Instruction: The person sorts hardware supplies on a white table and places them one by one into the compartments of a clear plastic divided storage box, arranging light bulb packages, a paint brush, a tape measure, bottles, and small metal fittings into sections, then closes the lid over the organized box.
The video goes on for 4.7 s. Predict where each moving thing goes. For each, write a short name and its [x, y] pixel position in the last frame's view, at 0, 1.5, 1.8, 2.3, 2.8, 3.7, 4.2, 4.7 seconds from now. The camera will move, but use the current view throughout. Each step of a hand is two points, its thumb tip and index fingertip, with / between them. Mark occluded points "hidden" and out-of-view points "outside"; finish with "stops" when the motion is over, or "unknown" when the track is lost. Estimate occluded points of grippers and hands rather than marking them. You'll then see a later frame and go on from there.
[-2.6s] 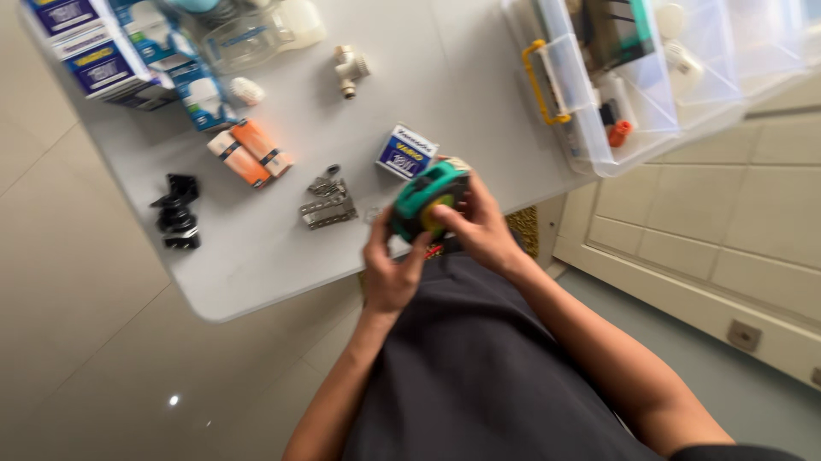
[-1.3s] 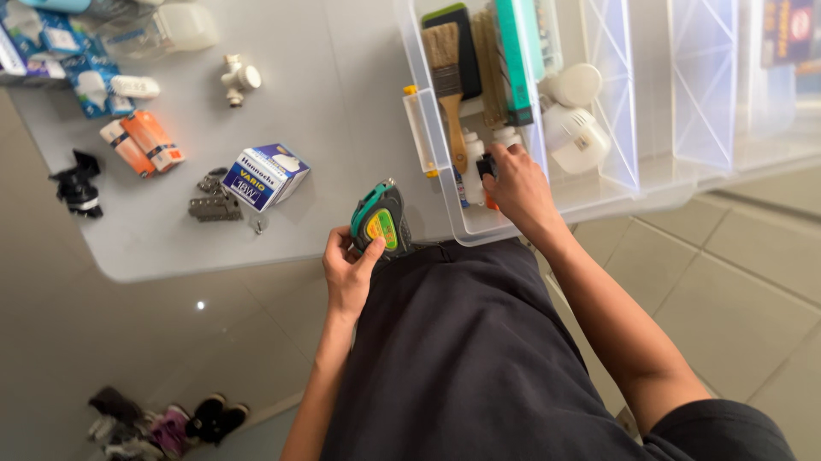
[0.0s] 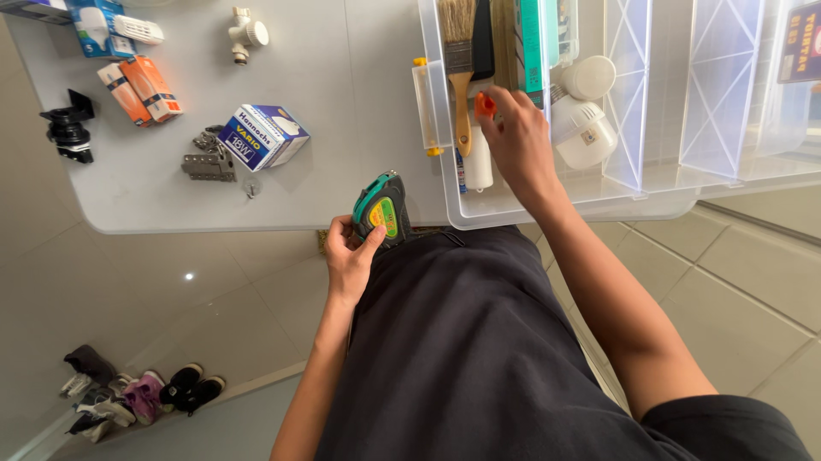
green and black tape measure: [381, 211] [459, 172] [504, 145] [475, 144] [484, 164] [515, 162] [514, 162] [511, 154]
left hand: [380, 227]/[365, 220] [455, 198]/[436, 184] [476, 195]/[461, 163] [474, 167]/[452, 118] [483, 175]/[475, 137] [496, 164]/[500, 141] [489, 174]/[494, 146] [484, 172]/[488, 141]
right hand: [482, 118]/[488, 92] [461, 184]/[469, 150] [499, 157]/[535, 117] [489, 162]/[492, 92] [534, 167]/[536, 164] [526, 156]/[525, 155] [520, 163]/[523, 140] [502, 158]/[514, 124]

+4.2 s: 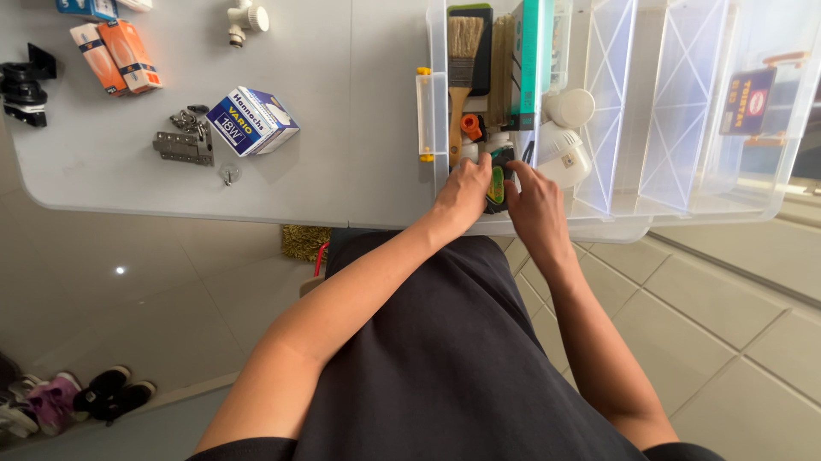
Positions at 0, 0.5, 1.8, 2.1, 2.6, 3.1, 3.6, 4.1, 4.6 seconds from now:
Hannochs Vario bulb box: [253, 122] [253, 122] [253, 122] [253, 122] [253, 122] [264, 123] [319, 165] [506, 156] [723, 79]
left hand: [474, 189]/[482, 162] [470, 186]/[477, 157] [350, 216]/[346, 203] [333, 215]/[331, 205] [260, 184]/[208, 154] [261, 155]/[209, 103] [304, 211]/[266, 129] [490, 211]/[465, 123] [560, 170]/[554, 124]
right hand: [507, 181]/[512, 160] [490, 174]/[505, 143] [379, 226]/[375, 190] [380, 234]/[377, 199] [308, 227]/[315, 194] [285, 233]/[304, 209] [304, 225]/[359, 180] [490, 208]/[568, 155] [689, 118]/[814, 98]

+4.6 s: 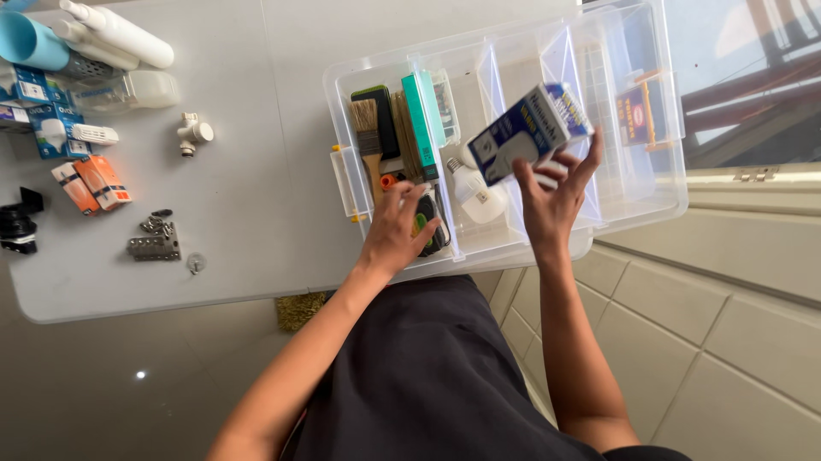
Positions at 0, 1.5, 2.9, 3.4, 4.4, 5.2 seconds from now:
Hannochs Vario bulb box: [529, 133] [474, 103] stops
large white light bulb: [477, 193] [477, 193] [465, 190] [472, 173] [449, 154] [520, 109]
small round white bulb: [470, 154] [470, 154] [487, 157] [487, 105] stops
left hand: [437, 223]/[422, 188] [471, 178]/[461, 152] [477, 228]/[478, 179] [483, 218]/[483, 157] [457, 196]/[451, 133] [486, 142]/[484, 85]
right hand: [515, 165]/[598, 134] [490, 139]/[480, 108] [484, 174]/[508, 141] [485, 125]/[499, 87] [485, 132]/[499, 79] [509, 128]/[539, 90]

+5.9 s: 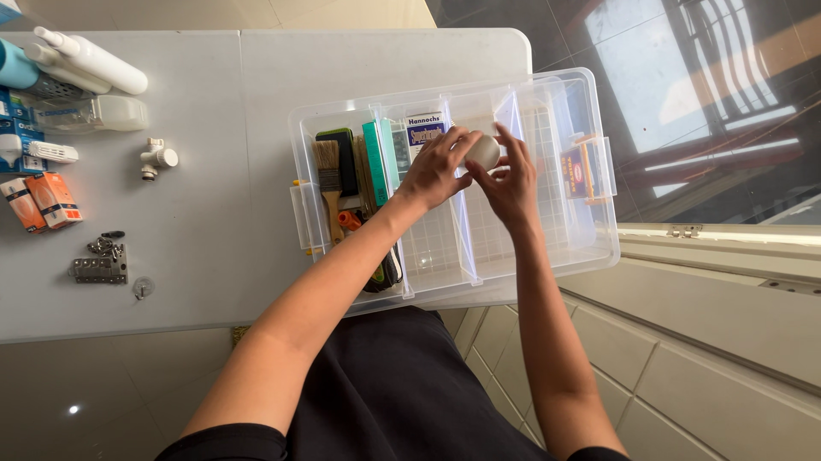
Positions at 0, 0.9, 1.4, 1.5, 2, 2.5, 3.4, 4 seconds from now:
small round white bulb: [482, 152] [495, 120] stops
left hand: [473, 180]/[479, 133] [382, 245]/[374, 215] [343, 256]/[332, 229] [334, 258]/[324, 234] [220, 272]/[206, 254] [98, 290]/[84, 279] [42, 300]/[31, 299] [37, 300]/[27, 300]
right hand: [469, 167]/[498, 130] [473, 161]/[498, 135] [468, 166]/[491, 149] [471, 165]/[494, 149] [293, 224]/[296, 204] [162, 268]/[161, 248] [3, 249]/outside outside

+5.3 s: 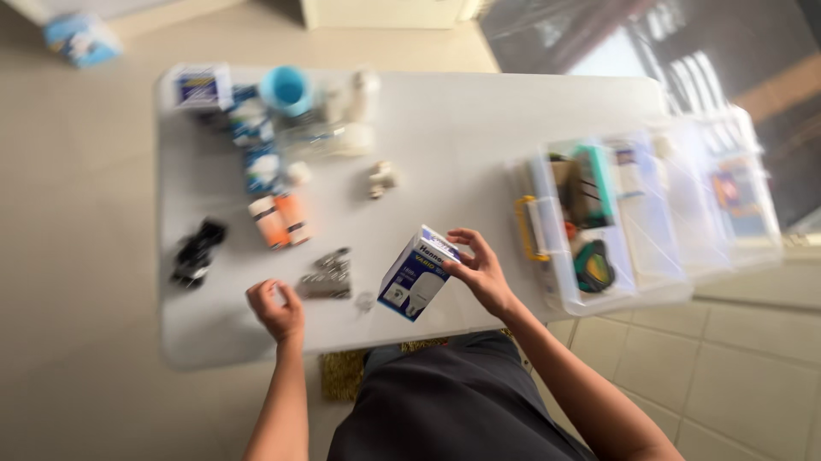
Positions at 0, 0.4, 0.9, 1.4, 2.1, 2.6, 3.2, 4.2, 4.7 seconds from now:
Hannochs Vario bulb box: [419, 271] [520, 256] [657, 228] [641, 217] stops
left hand: [286, 280]/[281, 279] [534, 249]/[514, 212] [678, 216]/[639, 190] [662, 210]/[637, 199] [643, 228]/[626, 224] [636, 235]/[623, 229] [596, 246]/[584, 242] [319, 243]/[310, 244] [286, 189]/[250, 178]
right hand: [446, 264]/[450, 234] [561, 237]/[559, 208] [678, 259]/[718, 204] [653, 242]/[686, 203] [656, 232]/[662, 210] [647, 247]/[644, 239] [656, 231]/[653, 214] [441, 297]/[438, 279] [417, 286]/[415, 271]

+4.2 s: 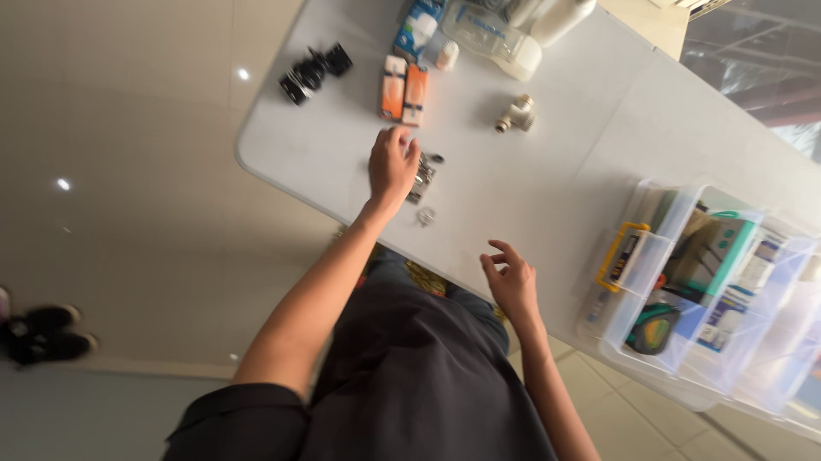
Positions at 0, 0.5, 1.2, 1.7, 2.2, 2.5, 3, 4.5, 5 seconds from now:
small blue Ovol bulb box: [419, 28] [419, 28] [396, 68] [477, 182] [563, 273] [751, 361] [734, 327] hidden hidden
pair of blue Ovol bulb boxes: outside outside outside outside outside outside outside outside [430, 20]
left hand: [414, 142]/[406, 138] [416, 77]/[393, 46] [396, 81]/[377, 63] [459, 186]/[465, 193] [575, 280]/[573, 260] [637, 302]/[630, 276] [650, 315]/[640, 295] [445, 36]/outside [434, 43]/[402, 11]
right hand: [484, 258]/[491, 242] [470, 235]/[477, 222] [484, 212]/[483, 203] [492, 196]/[493, 186] [568, 294]/[581, 279] [739, 376]/[771, 381] [749, 339]/[765, 331] [522, 189]/[528, 177] [499, 200]/[503, 191]

